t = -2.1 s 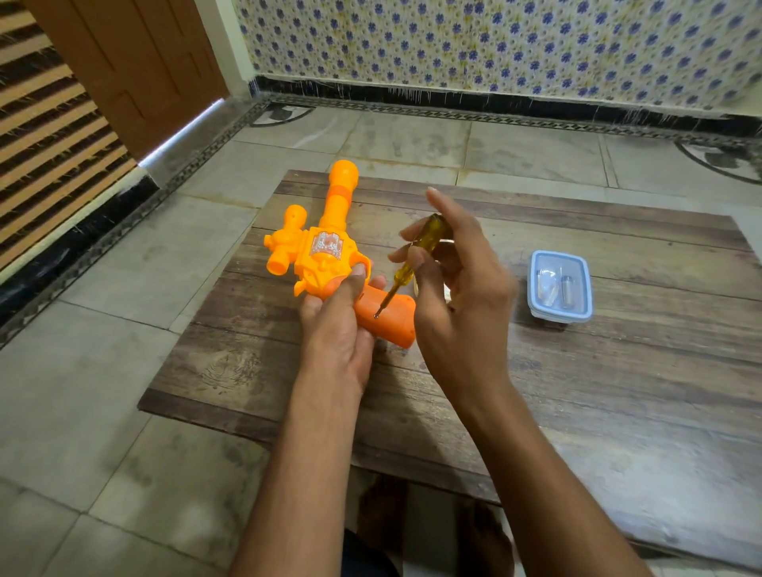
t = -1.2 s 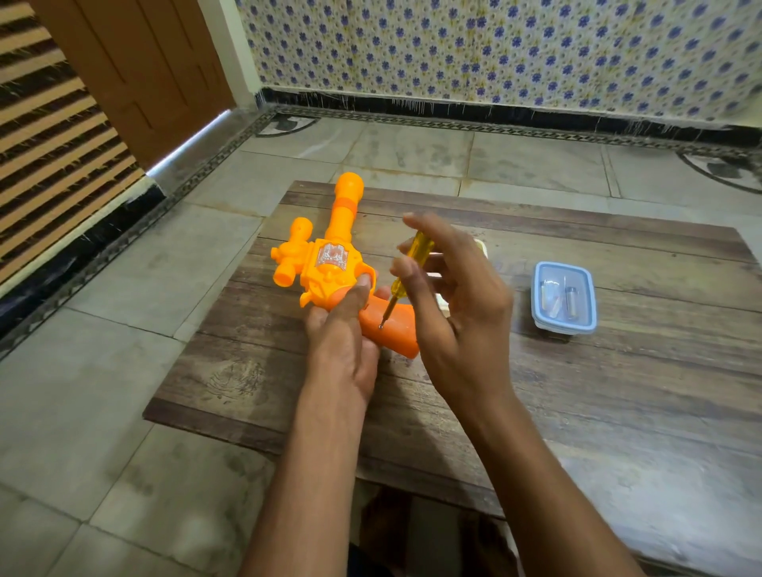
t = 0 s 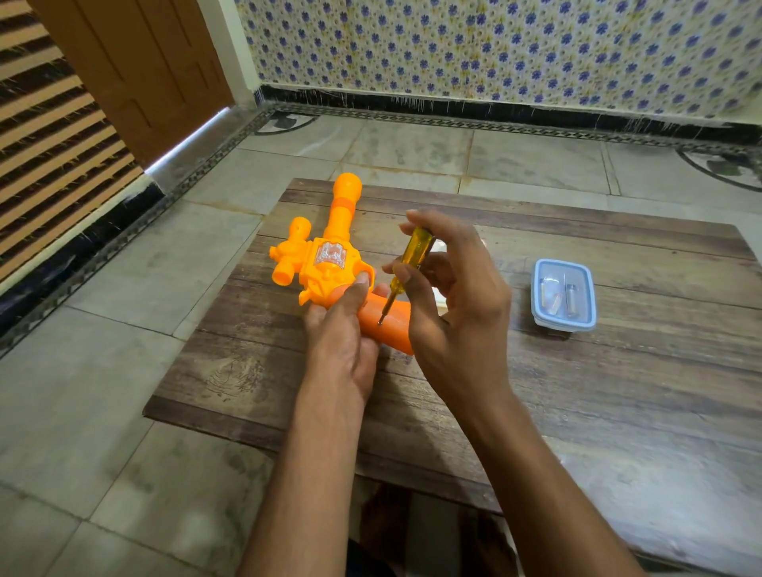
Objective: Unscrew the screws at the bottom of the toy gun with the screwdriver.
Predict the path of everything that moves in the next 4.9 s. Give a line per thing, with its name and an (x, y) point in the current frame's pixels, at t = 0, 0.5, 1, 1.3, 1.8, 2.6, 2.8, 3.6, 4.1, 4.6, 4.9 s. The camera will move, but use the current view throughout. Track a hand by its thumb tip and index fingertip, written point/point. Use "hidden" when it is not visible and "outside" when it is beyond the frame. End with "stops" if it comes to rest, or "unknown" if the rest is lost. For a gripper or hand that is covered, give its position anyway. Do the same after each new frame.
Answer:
orange toy gun: (333, 271) (335, 271) (334, 271) (333, 272) (317, 273) (288, 271) (286, 272) (320, 243) (357, 243) (349, 235) (356, 242)
yellow screwdriver: (407, 265) (402, 267) (404, 264) (413, 262) (443, 264) hidden hidden (382, 281) stops
orange battery cover: (393, 321) (390, 322) (391, 323) (393, 322) (371, 319) (339, 320) (339, 321) hidden hidden hidden hidden
small metal screw: (380, 322) (381, 325) (380, 326) (380, 323) (360, 321) (325, 322) (326, 323) hidden hidden hidden hidden
left hand: (373, 279)/(353, 267) (373, 281)/(353, 267) (374, 281)/(355, 265) (373, 281)/(357, 270) (352, 281)/(340, 267) (315, 278)/(311, 265) (310, 279)/(304, 267) (350, 269)/(301, 226) (392, 285)/(359, 231) (377, 275)/(347, 230) (365, 275)/(355, 235)
right hand: (404, 266)/(413, 223) (392, 267)/(410, 207) (395, 274)/(413, 211) (410, 268)/(426, 204) (438, 259)/(469, 227) (383, 275)/(375, 277) (377, 295)/(375, 298) (363, 308)/(337, 298) (379, 329)/(355, 311) (381, 334)/(355, 316) (367, 325)/(347, 308)

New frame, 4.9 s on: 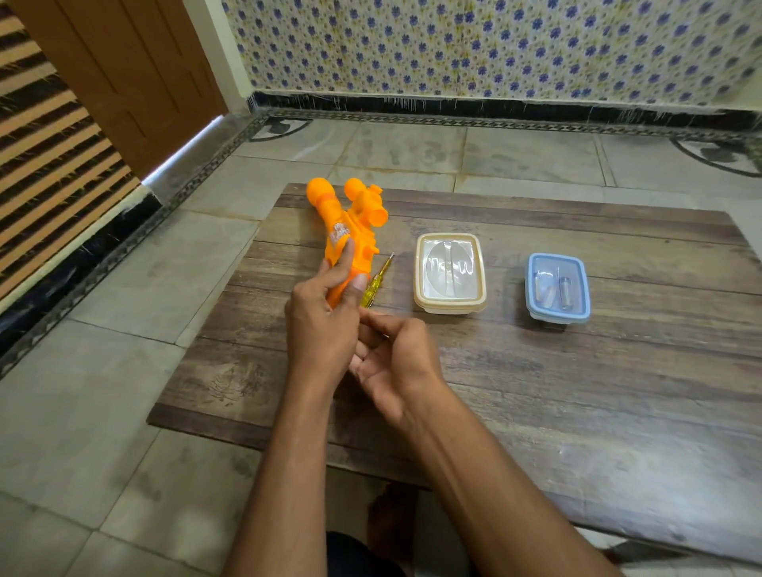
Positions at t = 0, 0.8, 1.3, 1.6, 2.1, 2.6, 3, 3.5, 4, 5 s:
orange toy gun: (350, 244) (361, 257) (342, 224) (351, 229) (345, 236) (344, 240) (345, 239) (348, 240) (350, 239) (292, 249)
left hand: (360, 276)/(348, 237) (376, 288)/(340, 263) (355, 257)/(326, 249) (355, 257)/(338, 253) (340, 254)/(331, 255) (342, 255)/(330, 256) (343, 257)/(332, 257) (355, 262)/(337, 261) (354, 258)/(341, 258) (260, 270)/(282, 263)
right hand: (364, 325)/(343, 309) (365, 327)/(346, 309) (373, 316)/(345, 306) (361, 307)/(335, 292) (347, 320)/(341, 317) (353, 318)/(347, 319) (355, 320)/(348, 322) (353, 330)/(346, 321) (357, 325)/(351, 325) (363, 296)/(353, 289)

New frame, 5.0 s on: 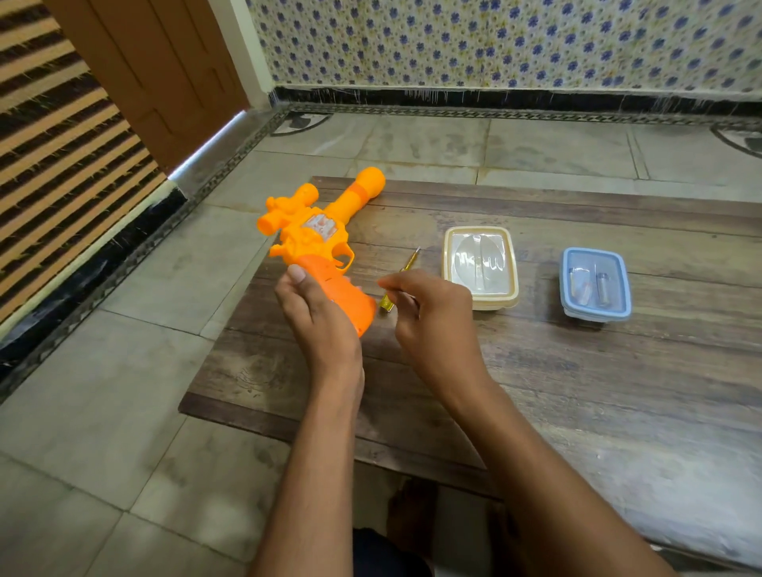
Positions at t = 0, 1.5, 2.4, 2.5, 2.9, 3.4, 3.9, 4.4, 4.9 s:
orange toy gun: (321, 242) (337, 257) stops
orange battery cover: (350, 302) (392, 303) stops
left hand: (290, 262)/(311, 256) (363, 280)/(345, 271) stops
right hand: (393, 290)/(381, 283) (425, 259)/(424, 239) (418, 260)/(420, 241) (419, 260)/(419, 241) (409, 260)/(415, 227) (410, 250)/(412, 217) (396, 247)/(407, 218) (398, 248)/(409, 200) (420, 251)/(426, 194)

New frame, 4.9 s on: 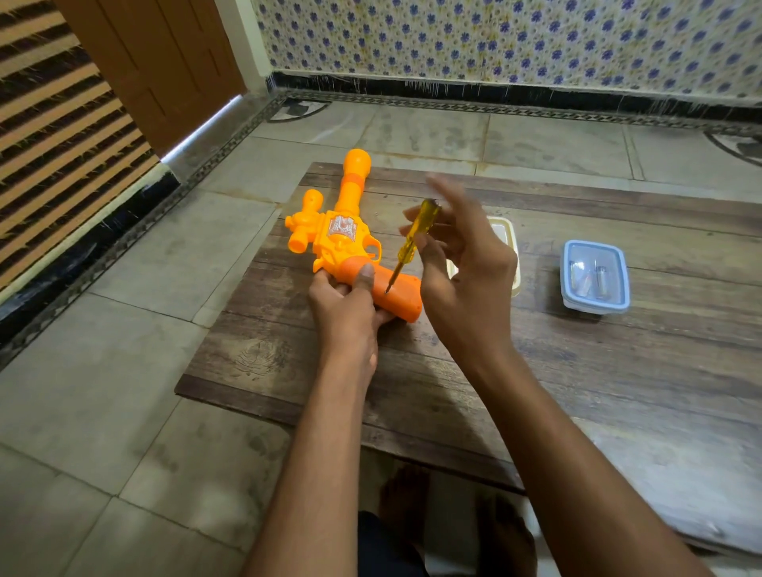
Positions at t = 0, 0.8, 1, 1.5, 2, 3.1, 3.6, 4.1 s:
orange toy gun: (345, 243) (345, 243) (344, 244) (343, 244) (317, 243) (408, 223) (423, 229) (354, 194)
yellow screwdriver: (411, 243) (412, 244) (410, 245) (425, 232) (405, 251) hidden hidden (404, 268)
orange battery cover: (398, 293) (398, 292) (396, 292) (395, 292) (359, 298) hidden hidden hidden
small metal screw: (387, 293) (387, 294) (385, 294) (384, 294) (348, 298) hidden hidden hidden
left hand: (370, 268)/(346, 258) (371, 268)/(350, 256) (371, 268)/(345, 258) (367, 268)/(346, 257) (333, 267)/(317, 254) (416, 256)/(390, 233) (433, 259)/(399, 244) (334, 231)/(348, 251)
right hand: (427, 236)/(436, 178) (420, 231)/(430, 189) (413, 232)/(424, 193) (437, 224)/(443, 197) (407, 275)/(405, 278) (413, 311)/(389, 284) (413, 309)/(391, 282) (406, 303)/(399, 287)

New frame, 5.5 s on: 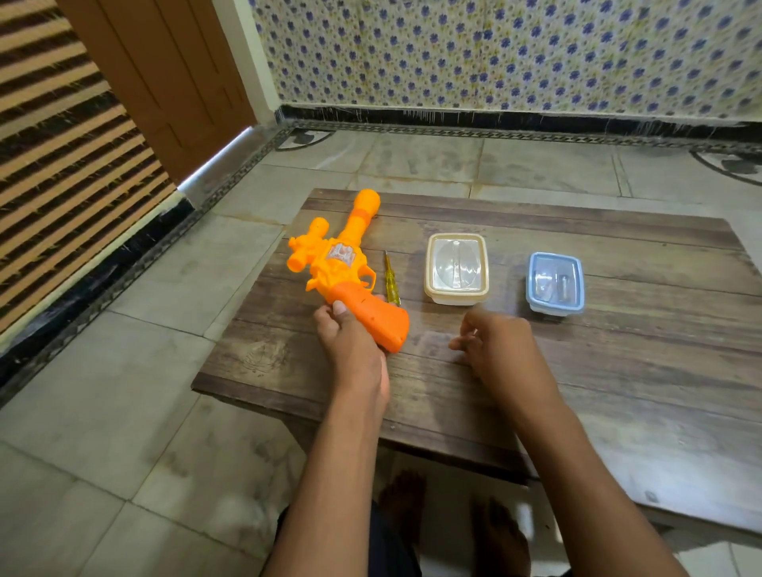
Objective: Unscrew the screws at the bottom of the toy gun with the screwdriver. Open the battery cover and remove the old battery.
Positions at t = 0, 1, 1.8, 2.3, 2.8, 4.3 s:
orange battery cover: (380, 318) (377, 320) (386, 324) (379, 321) (375, 319) (501, 343)
left hand: (338, 303)/(346, 295) (336, 309)/(340, 303) (382, 303)/(355, 296) (362, 296)/(363, 290) (362, 294)/(366, 290) (370, 295)/(366, 290)
right hand: (470, 339)/(463, 346) (463, 329)/(472, 343) (403, 344)/(391, 319) (396, 356)/(394, 321) (394, 352)/(394, 339) (520, 353)/(514, 368)

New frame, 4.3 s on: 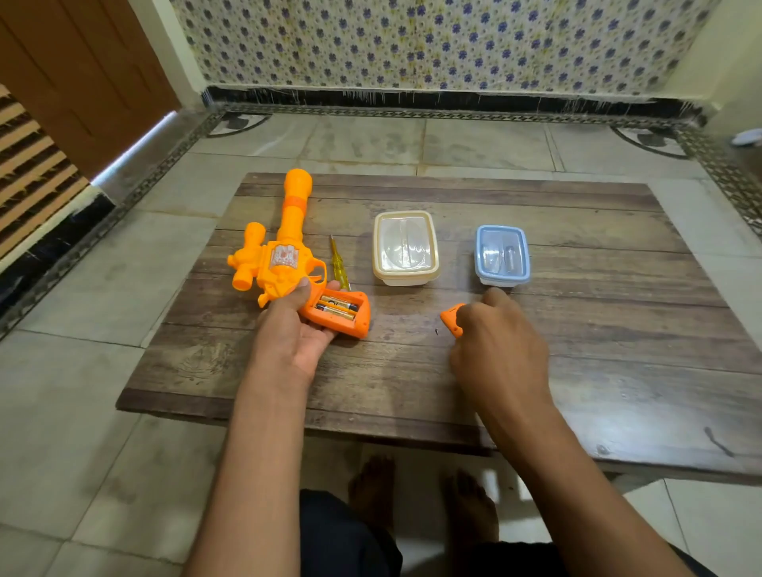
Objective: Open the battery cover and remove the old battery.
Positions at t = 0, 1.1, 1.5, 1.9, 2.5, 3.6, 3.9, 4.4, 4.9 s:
orange toy gun: (289, 270) (251, 273) (264, 273) (257, 274) (258, 274) (264, 270) stops
yellow screwdriver: (338, 264) (333, 274) (328, 249) (323, 275) (314, 261) (290, 235) (308, 210) (325, 260) (338, 236)
black and gold AA battery: (339, 303) (298, 309) (317, 306) (312, 303) (314, 303) (318, 296) (312, 297) (303, 295) (314, 275)
left hand: (316, 282)/(312, 277) (269, 286)/(283, 284) (295, 286)/(304, 282) (286, 283)/(290, 279) (291, 284)/(292, 276) (283, 285)/(292, 277) (286, 286)/(295, 276) (280, 284)/(295, 275) (277, 284)/(285, 279)
right hand: (473, 327)/(469, 343) (333, 280)/(338, 282) (363, 251)/(340, 223) (370, 270)/(329, 255) (323, 245)/(325, 226) (276, 215)/(270, 196) (293, 177)/(285, 156) (303, 297)/(305, 286) (331, 241)/(331, 237)

